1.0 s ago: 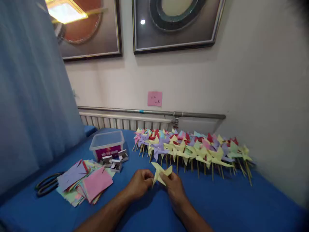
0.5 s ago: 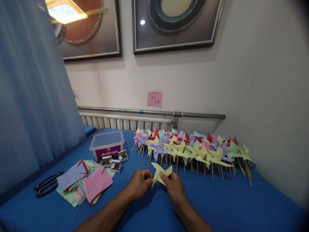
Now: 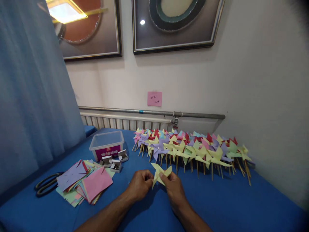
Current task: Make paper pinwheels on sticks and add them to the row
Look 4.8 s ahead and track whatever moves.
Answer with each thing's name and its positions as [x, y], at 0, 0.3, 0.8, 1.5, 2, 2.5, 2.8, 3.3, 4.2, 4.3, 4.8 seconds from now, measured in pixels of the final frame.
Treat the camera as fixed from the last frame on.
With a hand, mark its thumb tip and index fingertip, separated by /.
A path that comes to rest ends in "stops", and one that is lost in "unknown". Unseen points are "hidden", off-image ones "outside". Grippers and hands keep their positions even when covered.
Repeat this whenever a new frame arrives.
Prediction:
yellow paper pinwheel on a stick: [161, 174] [161, 174] [161, 174] [164, 171] [143, 153] [150, 158] [158, 153] [162, 156] [228, 207] [226, 206] [230, 206]
left hand: [152, 181]/[152, 182] [152, 181]/[153, 183] [153, 181]/[153, 183] [154, 184]/[153, 186] [147, 167]/[144, 170] [154, 174]/[151, 176] [141, 165]/[139, 169] [140, 166]/[142, 166] outside/[161, 219] [151, 217]/[147, 189] [151, 225]/[150, 199]
right hand: [159, 171]/[159, 172] [159, 171]/[159, 172] [159, 170]/[160, 170] [162, 168]/[164, 168] [157, 173]/[157, 175] [152, 180]/[152, 184] [158, 175]/[159, 181] [161, 176]/[162, 182] outside outside outside

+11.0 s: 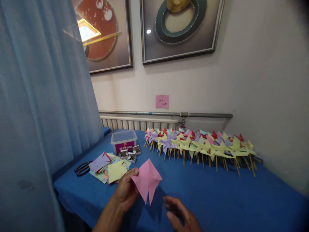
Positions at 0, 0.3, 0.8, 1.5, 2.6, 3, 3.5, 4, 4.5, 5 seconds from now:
pink pinwheel paper: [147, 180] [165, 169] [170, 164] [172, 168] [168, 168] [167, 167] [168, 169] [168, 169] [166, 167] [164, 165]
left hand: [140, 169]/[137, 175] [157, 162]/[155, 169] [166, 157]/[162, 159] [164, 163]/[168, 166] [167, 163]/[162, 166] [166, 162]/[161, 165] [166, 165]/[162, 166] [166, 165]/[162, 167] [166, 163]/[161, 165] [164, 163]/[160, 164]
right hand: [167, 211]/[162, 199] [172, 170]/[165, 166] [172, 159]/[170, 159] [171, 160]/[170, 162] [167, 162]/[168, 163] [173, 157]/[170, 161] [167, 162]/[169, 161] [167, 163]/[169, 163] [170, 160]/[170, 160] [166, 163]/[165, 160]

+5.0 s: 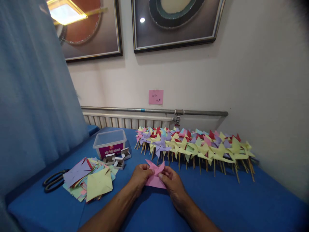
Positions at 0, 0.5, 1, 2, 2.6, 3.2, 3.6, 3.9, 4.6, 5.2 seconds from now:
left hand: [156, 171]/[151, 172] [159, 174]/[153, 175] [158, 170]/[154, 176] [157, 171]/[154, 172] [155, 168]/[149, 169] [157, 170]/[152, 172] [159, 172]/[154, 173] [159, 172]/[155, 173] [160, 173]/[157, 174] [160, 173]/[152, 175]
right hand: [158, 173]/[157, 167] [156, 173]/[160, 168] [158, 175]/[160, 169] [158, 173]/[160, 164] [156, 174]/[155, 176] [159, 173]/[160, 180] [160, 173]/[162, 178] [159, 172]/[162, 167] [157, 172]/[158, 172] [159, 172]/[157, 173]

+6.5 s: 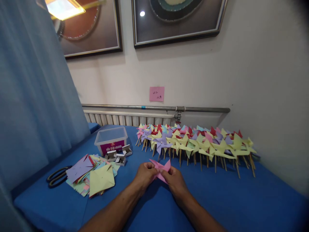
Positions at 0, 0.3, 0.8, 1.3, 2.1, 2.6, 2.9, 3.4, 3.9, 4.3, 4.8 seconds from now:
left hand: [161, 169]/[155, 172] [162, 170]/[155, 172] [159, 170]/[159, 169] [154, 169]/[160, 168] [155, 166]/[158, 163] [156, 167]/[160, 166] [155, 169]/[159, 170] [158, 172]/[160, 175] [156, 172]/[158, 174] [155, 169]/[157, 171] [160, 168]/[155, 172]
right hand: [159, 168]/[159, 171] [159, 168]/[158, 170] [157, 169]/[156, 170] [158, 172]/[158, 174] [157, 173]/[156, 175] [156, 173]/[155, 176] [157, 171]/[157, 174] [157, 171]/[157, 173] [159, 167]/[157, 172] [158, 169]/[159, 173] [160, 167]/[161, 169]

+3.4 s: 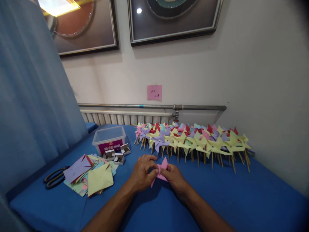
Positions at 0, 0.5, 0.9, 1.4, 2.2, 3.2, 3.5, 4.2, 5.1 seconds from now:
small metal pin: hidden hidden hidden hidden hidden hidden hidden [129, 154] [143, 174]
left hand: [157, 170]/[158, 172] [155, 170]/[157, 171] [154, 167]/[155, 169] [158, 166]/[154, 170] [148, 163]/[149, 166] [121, 156]/[120, 159] [121, 159]/[122, 161] [131, 155]/[129, 159] [140, 175]/[143, 177]
right hand: [156, 169]/[155, 171] [157, 165]/[155, 170] [156, 167]/[158, 171] [158, 165]/[159, 167] [159, 165]/[158, 168] [161, 166]/[159, 168] [160, 166]/[160, 170] [160, 165]/[159, 168] [162, 165]/[162, 169]

